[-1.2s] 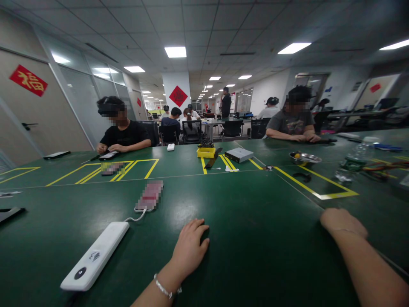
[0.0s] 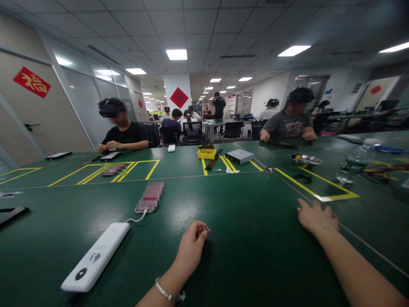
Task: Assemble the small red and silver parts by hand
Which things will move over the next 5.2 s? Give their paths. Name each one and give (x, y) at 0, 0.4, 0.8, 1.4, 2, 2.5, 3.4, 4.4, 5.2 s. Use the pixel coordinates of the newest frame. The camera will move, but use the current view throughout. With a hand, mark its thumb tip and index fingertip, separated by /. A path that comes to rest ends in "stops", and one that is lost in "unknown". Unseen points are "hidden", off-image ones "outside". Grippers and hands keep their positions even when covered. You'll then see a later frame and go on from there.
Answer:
small dark part with silver metal tip: (208, 229) (208, 232) (208, 233) (209, 232) (211, 235) (213, 236) (211, 233) hidden hidden
left hand: (206, 231)/(206, 228) (207, 232)/(208, 231) (209, 233)/(210, 232) (208, 233)/(212, 228) (211, 237)/(214, 234) (212, 239)/(215, 237) (215, 236)/(216, 234) (216, 237)/(215, 237) (202, 232)/(203, 226)
right hand: (299, 207)/(298, 200) (318, 216)/(315, 214) (279, 209)/(273, 205) (220, 245)/(218, 241) (220, 239)/(219, 234) (221, 229)/(219, 228) (217, 231)/(213, 227) (214, 246)/(207, 232) unknown

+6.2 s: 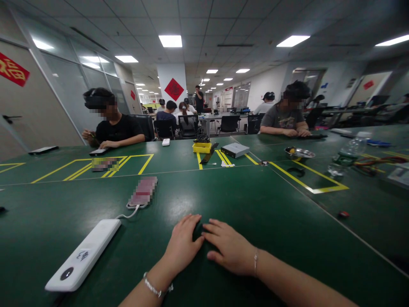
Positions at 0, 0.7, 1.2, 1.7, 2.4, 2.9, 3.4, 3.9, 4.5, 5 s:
small red plastic part: (344, 213) (344, 213) (344, 213) (344, 213) (344, 213) (311, 210) (275, 207) (234, 203) (212, 218) (207, 223)
small dark part with silver metal tip: (342, 216) hidden hidden hidden (194, 222) (195, 223) (193, 220) (196, 219) (194, 219) (198, 223)
left hand: (200, 236)/(202, 217) (200, 237)/(202, 220) (200, 237)/(203, 222) (201, 233)/(203, 221) (197, 221)/(197, 218) (196, 220)/(195, 221) (193, 220)/(194, 216) (195, 221)/(193, 217) (194, 218)/(197, 216) (202, 227)/(200, 220)
right hand: (212, 250)/(203, 229) (335, 215)/(351, 214) (334, 212)/(342, 218) (288, 196)/(286, 193) (259, 198)/(260, 190) (331, 210)/(339, 211) (331, 209)/(330, 211) (237, 207)/(234, 202) (214, 216)/(214, 214) (209, 227)/(209, 221)

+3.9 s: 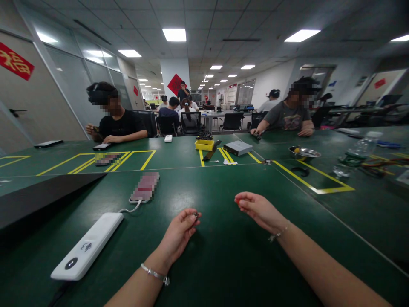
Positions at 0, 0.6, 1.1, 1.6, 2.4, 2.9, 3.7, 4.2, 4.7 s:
small red plastic part: (236, 200) (215, 214) (209, 219) (210, 221) (210, 219) (207, 220) hidden hidden hidden
small dark part with silver metal tip: (197, 215) (195, 215) (199, 219) (204, 221) (202, 221) (203, 222) (255, 190) hidden hidden
left hand: (196, 217)/(194, 212) (196, 213)/(198, 212) (203, 223)/(201, 216) (204, 226)/(204, 221) (204, 226)/(204, 221) (205, 226)/(204, 224) (201, 225)/(198, 211) (197, 223)/(195, 215) (197, 224)/(197, 217)
right hand: (239, 205)/(236, 199) (216, 213)/(215, 210) (210, 223)/(210, 218) (211, 222)/(211, 217) (212, 217)/(211, 216) (213, 217)/(205, 219) (257, 190)/(254, 188) unknown

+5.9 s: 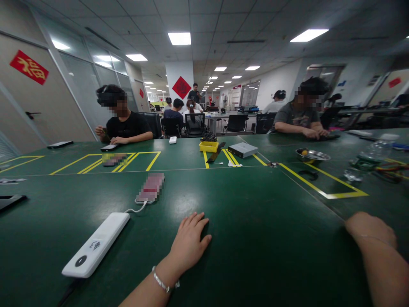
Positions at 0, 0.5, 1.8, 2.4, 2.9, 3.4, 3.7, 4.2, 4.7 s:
small red plastic part: hidden hidden hidden (224, 219) (224, 221) (215, 226) (216, 227) (213, 227) (249, 199)
small dark part with silver metal tip: hidden hidden (208, 224) (210, 227) (205, 229) (210, 230) (209, 229) (209, 229) (247, 203)
left hand: (209, 236)/(209, 220) (209, 236)/(210, 220) (208, 227)/(209, 228) (210, 228)/(211, 229) (208, 233)/(207, 228) (208, 231)/(209, 230) (208, 230)/(208, 230) (208, 229)/(207, 231) (206, 230)/(205, 214)

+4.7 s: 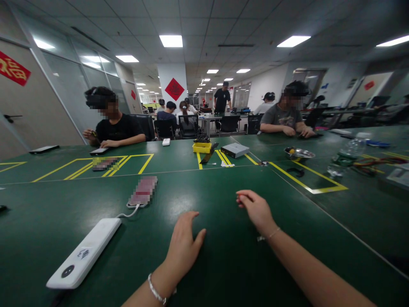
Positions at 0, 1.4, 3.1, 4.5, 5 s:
small red plastic part: (238, 198) (346, 215) hidden hidden (223, 216)
small dark part with silver metal tip: (238, 201) (344, 217) hidden (202, 224) (202, 221)
left hand: (200, 230)/(198, 215) (199, 235)/(201, 216) (203, 240)/(206, 224) (203, 225)/(205, 221) (202, 223)/(205, 225)
right hand: (242, 197)/(237, 195) (232, 219)/(228, 202) (327, 203)/(329, 202) unknown

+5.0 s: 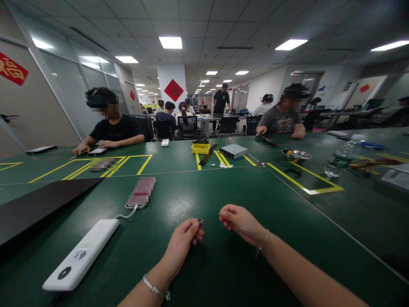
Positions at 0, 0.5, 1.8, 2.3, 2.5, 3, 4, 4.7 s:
small red plastic part: (221, 217) (210, 221) (205, 224) hidden hidden hidden (349, 220) hidden
small dark part with silver metal tip: (200, 222) (202, 224) (201, 226) hidden hidden hidden (348, 222) hidden
left hand: (200, 223)/(203, 225) (199, 224)/(203, 221) (199, 229)/(199, 226) (193, 228)/(191, 213) (195, 232)/(195, 220) (193, 233)/(195, 222) (202, 240)/(204, 222) (201, 240)/(204, 222)
right hand: (222, 213)/(222, 215) (212, 221)/(210, 221) (207, 226)/(202, 226) (276, 191)/(272, 189) (327, 206)/(322, 204) (338, 218)/(337, 216) (278, 202)/(279, 195) (337, 220)/(343, 220)

